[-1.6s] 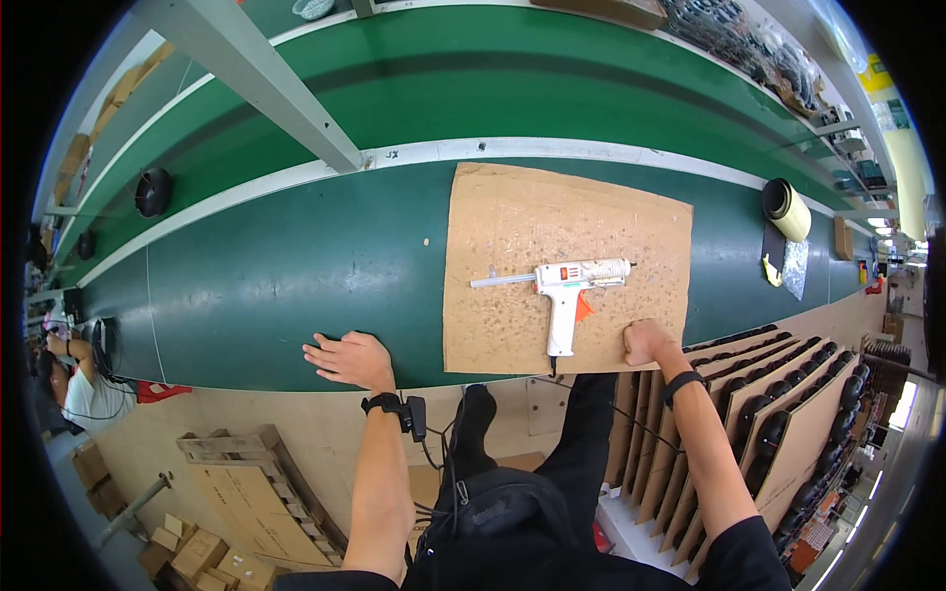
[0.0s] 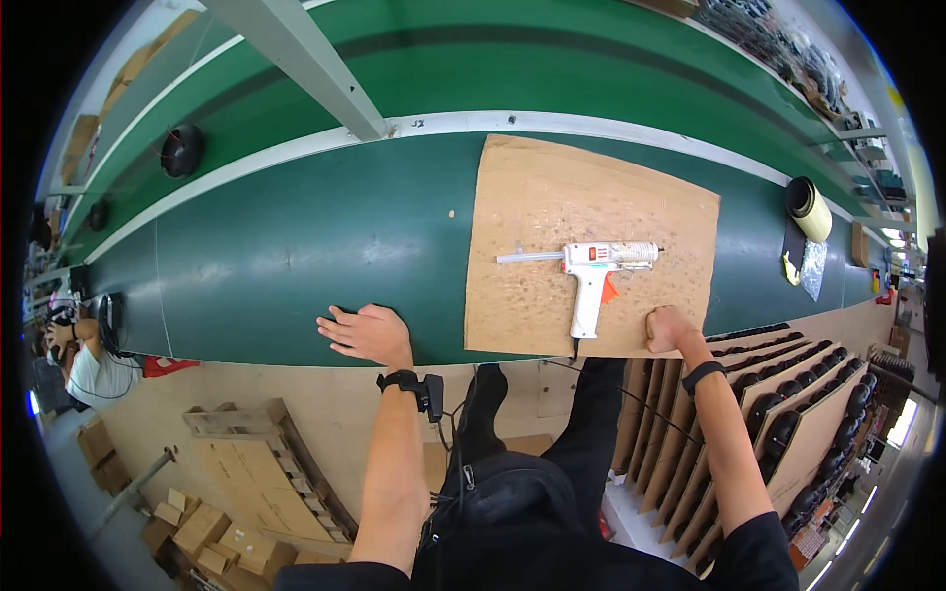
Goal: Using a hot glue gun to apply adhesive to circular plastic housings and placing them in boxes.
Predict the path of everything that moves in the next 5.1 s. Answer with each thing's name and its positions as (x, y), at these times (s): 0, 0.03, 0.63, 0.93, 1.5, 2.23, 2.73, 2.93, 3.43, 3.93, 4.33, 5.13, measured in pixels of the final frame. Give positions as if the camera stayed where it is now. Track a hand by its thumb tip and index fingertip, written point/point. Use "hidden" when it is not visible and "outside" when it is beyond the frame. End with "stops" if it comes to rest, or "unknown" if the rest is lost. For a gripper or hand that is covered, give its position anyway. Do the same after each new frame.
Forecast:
white hot glue gun: (596, 262) (596, 262) (596, 262) (596, 262) (596, 262) (611, 262) (611, 262) (619, 275) (646, 283) (528, 362) (461, 377) (434, 376)
round black plastic housing with red wires: (180, 151) (180, 151) (180, 151) (180, 151) (180, 151) (180, 151) (217, 128) (252, 153) (386, 287) (424, 314) stops
left hand: (358, 311)/(329, 308) (358, 312)/(329, 309) (356, 307)/(328, 305) (355, 308)/(327, 305) (354, 312)/(326, 308) (246, 223)/(251, 223) (222, 139)/(211, 138) (247, 174)/(241, 155) (350, 348)/(348, 333) (381, 300)/(387, 278) (381, 314)/(381, 306) (413, 268)/(411, 271)
right hand: (653, 341)/(659, 335) (652, 341)/(659, 337) (655, 337)/(659, 330) (653, 335)/(658, 331) (621, 329)/(628, 329) (595, 301)/(634, 275) (595, 298)/(636, 273) (605, 298)/(632, 282) (624, 309)/(626, 300) (533, 398)/(519, 360) (481, 409)/(493, 383) (468, 396)/(477, 378)

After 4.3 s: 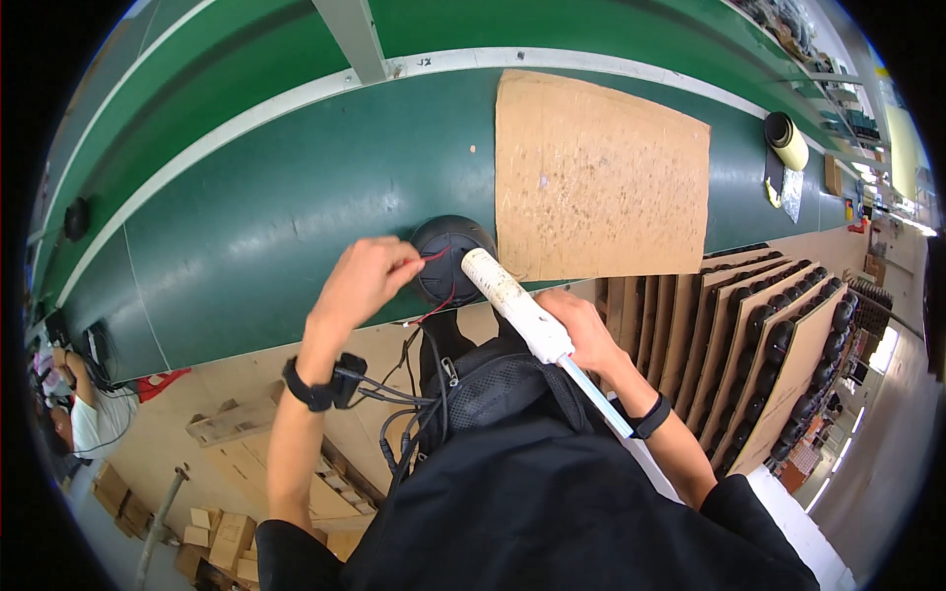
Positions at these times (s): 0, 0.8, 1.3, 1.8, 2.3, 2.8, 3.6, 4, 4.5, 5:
white hot glue gun: (523, 312) (495, 317) (500, 320) (505, 316) (530, 320) (516, 334) (517, 329) (521, 326) (512, 302) (615, 230)
left hand: (416, 264)/(412, 256) (441, 212)/(437, 216) (432, 242)/(430, 242) (411, 273)/(403, 257) (437, 315)/(427, 312) (434, 249)/(426, 248) (415, 287)/(411, 289) (411, 302)/(407, 302) (426, 306)/(423, 216) (421, 304)/(403, 217)
right hand: (533, 344)/(538, 316) (516, 334)/(522, 314) (525, 335)/(531, 316) (526, 340)/(533, 316) (551, 348)/(556, 320) (546, 348)/(545, 327) (554, 349)/(553, 324) (554, 348)/(551, 321) (551, 335)/(558, 313) (615, 254)/(623, 236)

